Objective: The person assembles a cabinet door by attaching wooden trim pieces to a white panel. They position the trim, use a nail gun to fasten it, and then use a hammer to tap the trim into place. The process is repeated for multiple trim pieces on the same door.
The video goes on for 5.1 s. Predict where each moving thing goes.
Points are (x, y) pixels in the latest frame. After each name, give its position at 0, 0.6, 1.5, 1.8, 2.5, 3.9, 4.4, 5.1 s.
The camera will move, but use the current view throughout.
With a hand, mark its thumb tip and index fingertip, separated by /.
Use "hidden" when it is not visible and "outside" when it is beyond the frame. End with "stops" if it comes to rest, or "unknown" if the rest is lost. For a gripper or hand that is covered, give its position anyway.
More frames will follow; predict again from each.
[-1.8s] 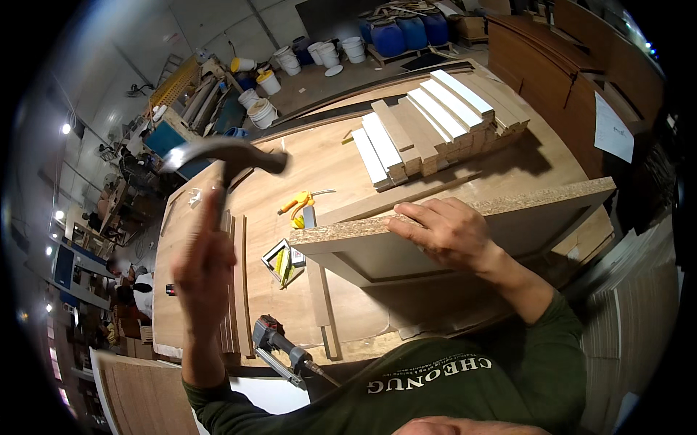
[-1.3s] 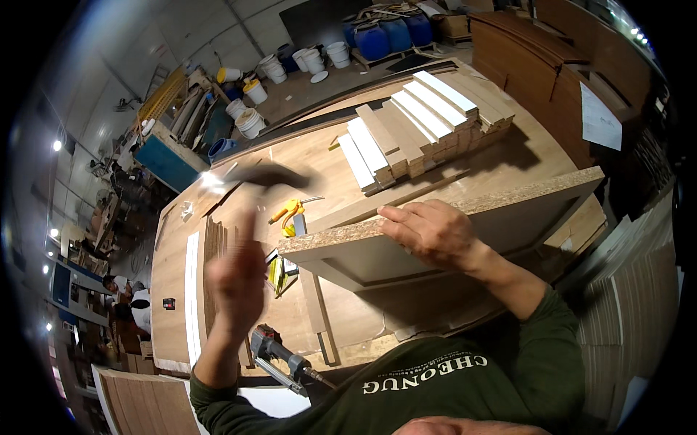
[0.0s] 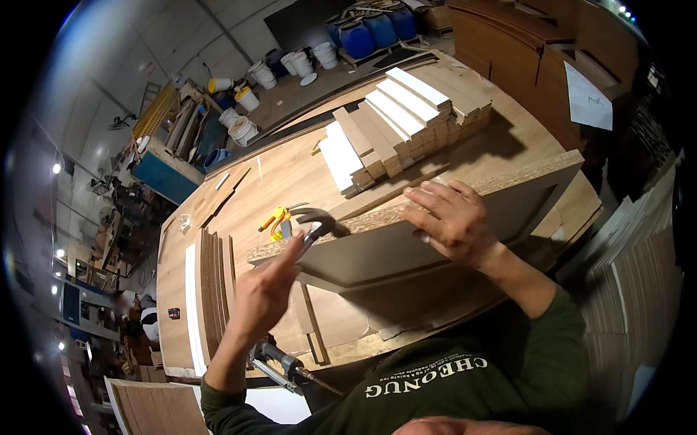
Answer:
claw hammer: (303, 241) (350, 216) (433, 185) (341, 229) (287, 354) hidden hidden hidden
white framed cabinet door: (419, 237) (472, 212) (510, 201) (436, 240) (398, 177) (389, 173) (407, 171) (623, 326)
left hand: (292, 269)/(300, 232) (341, 248)/(340, 202) (449, 215)/(458, 169) (395, 259)/(363, 223) (315, 369)/(280, 360) (340, 233)/(328, 228) (392, 229)/(383, 223) (530, 299)/(524, 294)
right hand: (421, 227)/(408, 211) (555, 182)/(560, 159) (547, 184)/(546, 151) (516, 214)/(528, 186) (443, 59)/outside (445, 95)/(455, 68) (456, 173)/(471, 152) (628, 352)/(635, 340)

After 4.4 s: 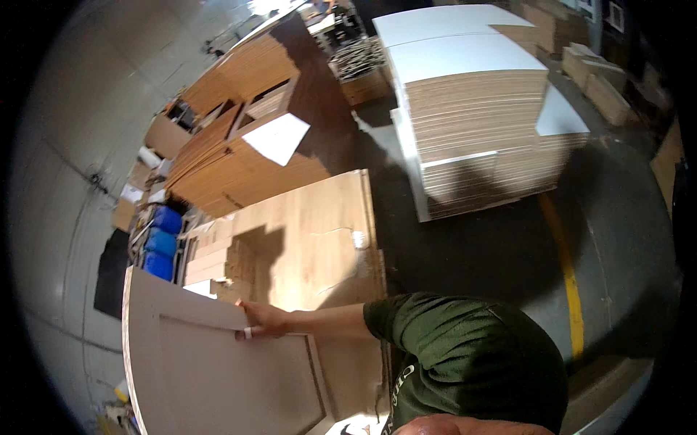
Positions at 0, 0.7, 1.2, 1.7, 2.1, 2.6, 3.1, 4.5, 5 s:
white framed cabinet door: (223, 370) (428, 229) (574, 152) (585, 153) (563, 138) (538, 126) (530, 111) hidden hidden
left hand: (285, 383)/(280, 385) (378, 308)/(376, 308) (540, 180)/(535, 184) (557, 156)/(551, 162) (551, 177)/(534, 166) (541, 178)/(536, 183) (537, 154)/(535, 158) unknown
right hand: (238, 340)/(235, 314) (475, 203)/(474, 183) (607, 176)/(614, 186) (613, 156)/(618, 168) (588, 140)/(594, 141) (562, 129)/(564, 129) (555, 117)/(555, 116) (524, 305)/(521, 308) (492, 433)/outside

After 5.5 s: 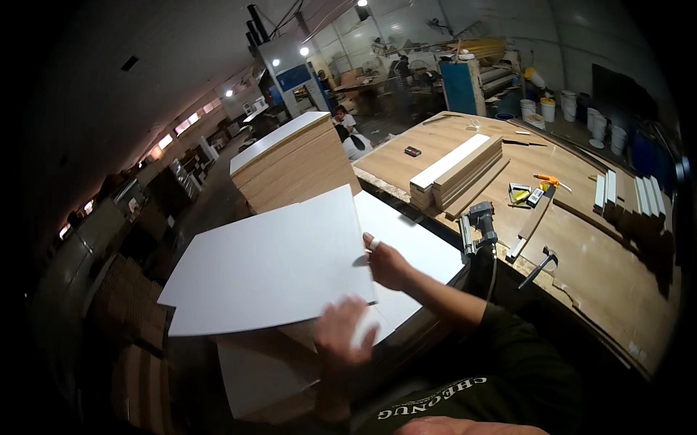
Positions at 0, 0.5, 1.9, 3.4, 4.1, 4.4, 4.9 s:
plain white panel: (272, 261) (340, 273) (587, 259) (579, 273) (570, 263) stops
left hand: (364, 331)/(350, 313) (321, 338)/(323, 333) (560, 278)/(557, 278) (533, 299)/(530, 274) (527, 287)/(528, 261) (527, 281)/(526, 259) (457, 213)/(447, 206)
right hand: (359, 245)/(345, 255) (427, 249)/(423, 247) (586, 328)/(588, 297) (609, 316)/(624, 308) (613, 299)/(624, 300) (617, 299)/(626, 300) (577, 276)/(579, 269)

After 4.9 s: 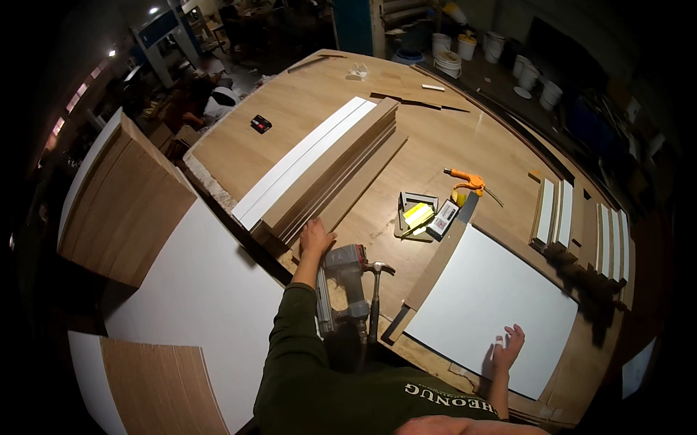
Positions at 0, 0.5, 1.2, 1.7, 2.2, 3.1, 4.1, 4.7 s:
pneumatic nail gun: (344, 285) (344, 285) (344, 285) (344, 285) (344, 285) (340, 275) (474, 231) (474, 228)
long white-faced trim strip: (357, 187) (424, 217) (515, 314) (521, 273) (524, 280) (523, 272) (526, 277) (526, 278)
left hand: (332, 232)/(318, 219) (349, 286)/(347, 264) (483, 306)/(492, 287) (490, 264)/(496, 255) (485, 261)/(487, 250) (354, 283)/(328, 267) (463, 237)/(461, 234) (464, 232)/(462, 232)
right hand: (502, 340)/(507, 331) (513, 345)/(527, 332) (526, 336)/(538, 324) (535, 297)/(542, 288) (569, 313)/(575, 316) (516, 290)/(530, 270) (500, 264)/(519, 242) (498, 265)/(518, 241)

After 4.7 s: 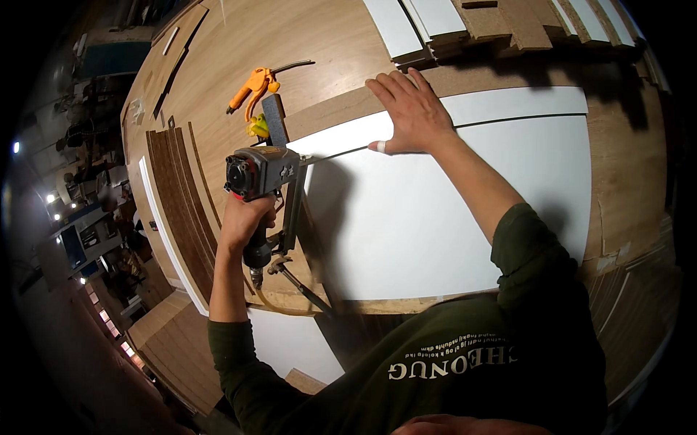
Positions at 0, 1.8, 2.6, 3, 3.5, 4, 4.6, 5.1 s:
pneumatic nail gun: (265, 196) (569, 98) (475, 105) (422, 130) (372, 139) (311, 172) (312, 164) (279, 221)
long white-faced trim strip: (441, 113) (465, 91) (454, 83) (441, 91) (433, 93) (425, 96) (432, 94) (425, 95)
left hand: (271, 199)/(271, 195) (569, 102)/(560, 100) (479, 114)/(467, 106) (422, 129)/(413, 129) (377, 140)/(370, 140) (316, 166)/(311, 164) (322, 161)/(316, 159) (288, 225)/(275, 213)
right hand: (378, 139)/(373, 79) (564, 96)/(566, 108) (565, 97)/(562, 97) (564, 103)/(562, 98) (563, 100)/(562, 96) (563, 100)/(562, 96) (567, 100)/(566, 99) (572, 102)/(573, 97)

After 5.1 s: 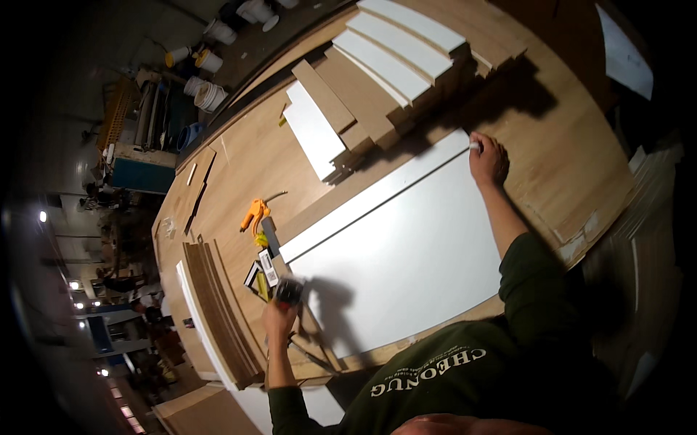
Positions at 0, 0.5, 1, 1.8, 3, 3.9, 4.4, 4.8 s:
pneumatic nail gun: (285, 302) (278, 337) (284, 332) (278, 343) stops
long white-faced trim strip: hidden hidden hidden (312, 278) (437, 206) (436, 179) stops
short white-faced trim strip: hidden hidden hidden hidden hidden (334, 283) (330, 312) (324, 305)
left hand: (293, 306)/(284, 300) (285, 338)/(273, 334) (295, 341)/(281, 328) (300, 359)/(304, 360) (393, 253)/(374, 233) (353, 338)/(349, 329) (368, 345)/(350, 339) (355, 343)/(340, 334)
right hand: (474, 141)/(475, 136) (376, 152)/(372, 138) (364, 153)/(354, 127) (384, 327)/(371, 310) (475, 230)/(474, 217) (463, 252)/(463, 250) (358, 324)/(343, 297) (347, 316)/(331, 292)

